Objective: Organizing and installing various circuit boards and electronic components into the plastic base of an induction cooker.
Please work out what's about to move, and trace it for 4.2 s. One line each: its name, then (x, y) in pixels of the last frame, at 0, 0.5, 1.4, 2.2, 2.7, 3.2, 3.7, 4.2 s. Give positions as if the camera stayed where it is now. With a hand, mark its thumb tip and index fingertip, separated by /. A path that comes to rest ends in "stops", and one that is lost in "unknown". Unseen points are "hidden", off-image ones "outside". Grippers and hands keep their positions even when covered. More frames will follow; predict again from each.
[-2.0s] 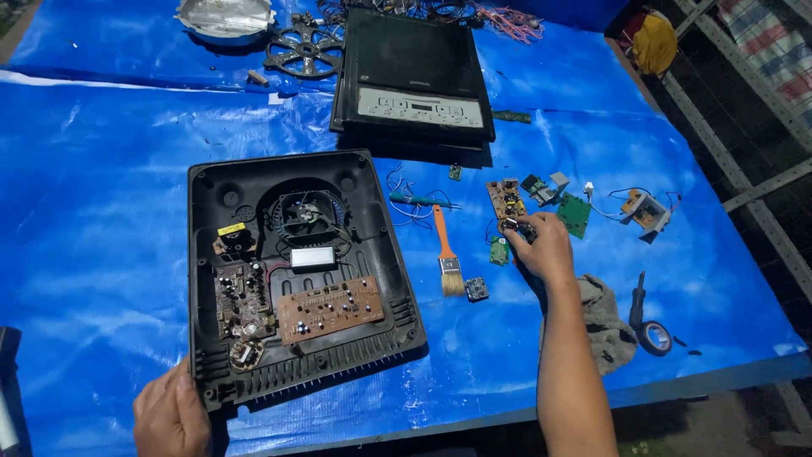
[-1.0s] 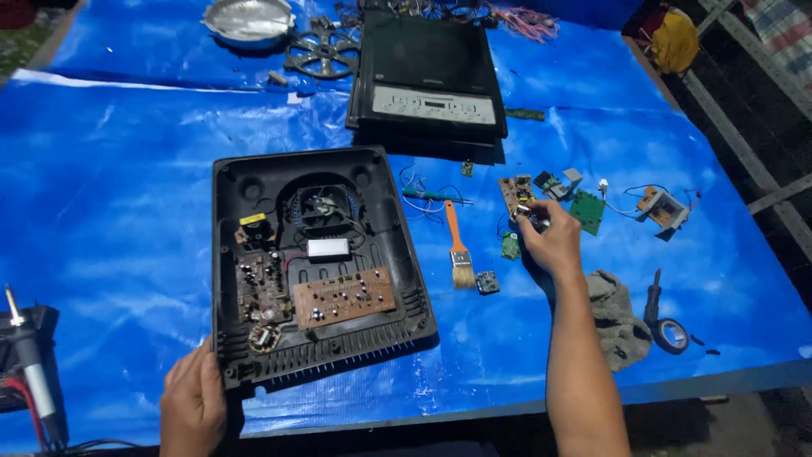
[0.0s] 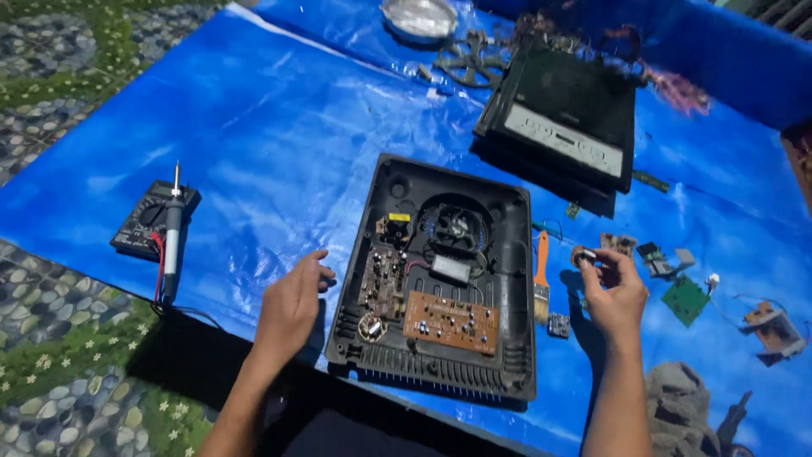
black plastic cooker base: (441, 277) (444, 277) (461, 286) stops
small round circuit board: (585, 258) (585, 259) (571, 248) (537, 229) (518, 198) (540, 223) (524, 228) (523, 229)
left hand: (312, 262)/(330, 254) (356, 259)/(361, 258) (378, 257)/(381, 250) stops
right hand: (585, 265)/(597, 254) (583, 266)/(594, 255) (570, 253)/(580, 242) (539, 235)/(547, 223) (519, 206)/(525, 193) (541, 228)/(549, 218) (528, 236)/(534, 226) (526, 236)/(534, 226)

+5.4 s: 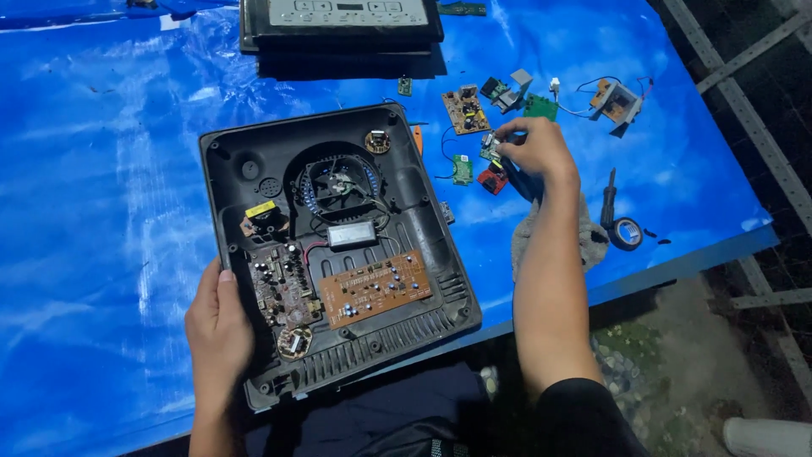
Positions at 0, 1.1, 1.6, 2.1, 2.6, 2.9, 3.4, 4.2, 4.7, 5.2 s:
small blue circuit board with coil: (447, 212) (458, 176) (451, 171) (439, 129) (440, 152) (444, 144) (431, 100) (273, 124) (241, 172) (240, 175)
left hand: (226, 280)/(227, 256) (222, 283)/(224, 259) (224, 283)/(225, 259) (214, 282)/(223, 256) (217, 284)/(230, 259) (216, 287)/(229, 261) (212, 289)/(226, 262) (213, 289)/(229, 262) (226, 286)/(235, 258) (224, 285)/(233, 258)
right hand: (503, 151)/(501, 137) (469, 176)/(463, 165) (455, 181)/(450, 159) (448, 136)/(444, 129) (436, 167)/(432, 149) (429, 151)/(435, 143) (449, 87)/(437, 63) (280, 139)/(268, 109) (255, 170)/(250, 152) outside

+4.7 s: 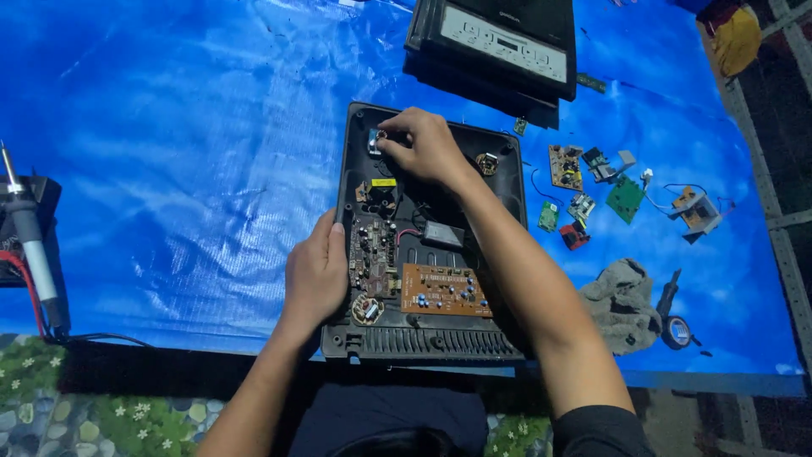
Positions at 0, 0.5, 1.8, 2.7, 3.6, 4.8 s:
right hand: (382, 144)/(382, 128) (522, 3)/outside (525, 62)/outside (525, 64)/outside (520, 65)/outside (506, 77)/(604, 1)

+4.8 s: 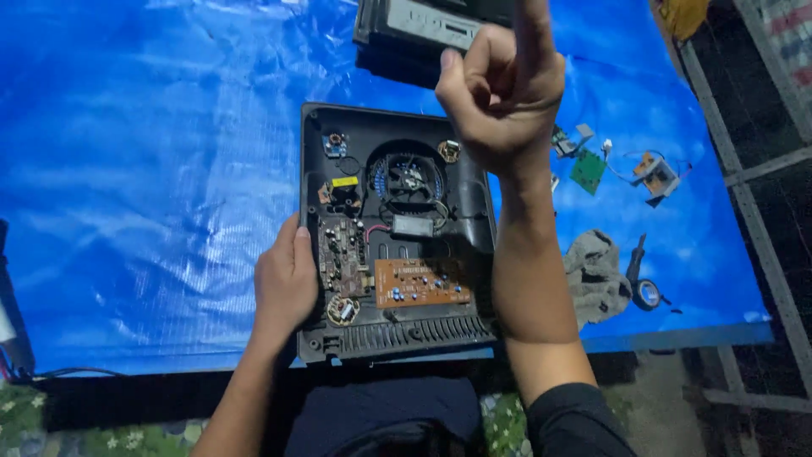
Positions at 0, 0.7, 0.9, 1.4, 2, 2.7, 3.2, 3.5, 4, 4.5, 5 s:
right hand: (448, 62)/outside (342, 144)/(329, 126) (343, 145)/(333, 128) (343, 141)/(341, 130) (342, 141)/(337, 132) (398, 79)/(441, 2) (518, 82)/(659, 30) (573, 85)/(705, 37) (664, 99)/(789, 56) (540, 189)/(542, 159) (568, 202)/(569, 178)

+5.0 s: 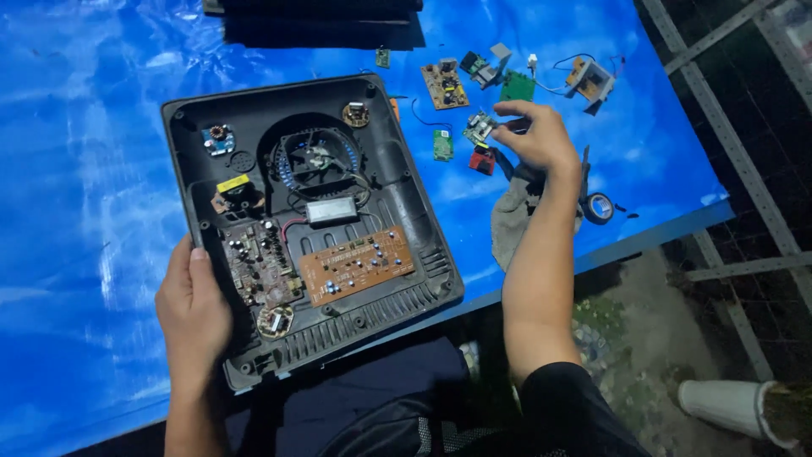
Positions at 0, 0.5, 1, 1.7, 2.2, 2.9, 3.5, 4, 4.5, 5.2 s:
small blue circuit board with coil: (218, 138) (218, 138) (218, 138) (218, 138) (218, 138) (218, 138) (218, 138) (218, 138) (223, 161) (225, 158)
red circuit board: (483, 160) (488, 161) (476, 168) (349, 153) (251, 158) (250, 175) (250, 189) stops
left hand: (198, 254)/(204, 230) (203, 258)/(202, 234) (205, 266)/(210, 244) (214, 270)/(227, 240) (215, 269)/(226, 244) (215, 272)/(228, 247) (215, 271)/(228, 247) (216, 274)/(229, 249) (214, 271)/(225, 247) (221, 272)/(219, 250)
right hand: (501, 135)/(497, 107) (496, 168)/(501, 150) (472, 187)/(482, 161) (357, 184)/(347, 112) (235, 177)/(273, 147) (231, 195)/(261, 160) (267, 181)/(260, 170) (259, 177)/(254, 169) (249, 159)/(238, 144) (242, 154)/(235, 142)

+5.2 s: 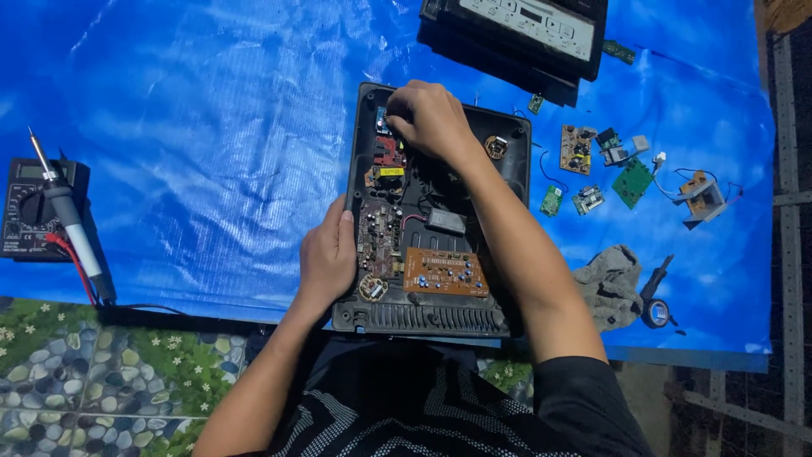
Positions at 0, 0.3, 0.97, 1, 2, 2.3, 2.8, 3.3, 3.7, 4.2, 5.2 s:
small green board with silver ports: (587, 199) (587, 199) (587, 199) (587, 199) (587, 199) (587, 199) (587, 199) (587, 199) (587, 199) (585, 204) (500, 196)
left hand: (345, 218)/(345, 195) (346, 217)/(344, 196) (357, 192)/(352, 165) (358, 192)/(354, 166) (355, 192)/(355, 172) (355, 191)/(356, 170) (352, 186)/(360, 173) (349, 183)/(371, 182) (347, 181)/(372, 183) (343, 184)/(368, 186) (342, 184)/(364, 183)
right hand: (395, 120)/(394, 107) (396, 122)/(394, 109) (397, 120)/(395, 110) (397, 120)/(395, 109) (409, 143)/(405, 127) (405, 153)/(404, 136) (530, 150)/(526, 135) (564, 208)/(567, 196) (584, 217)/(607, 203) (579, 208)/(594, 192) (511, 212)/(514, 179)

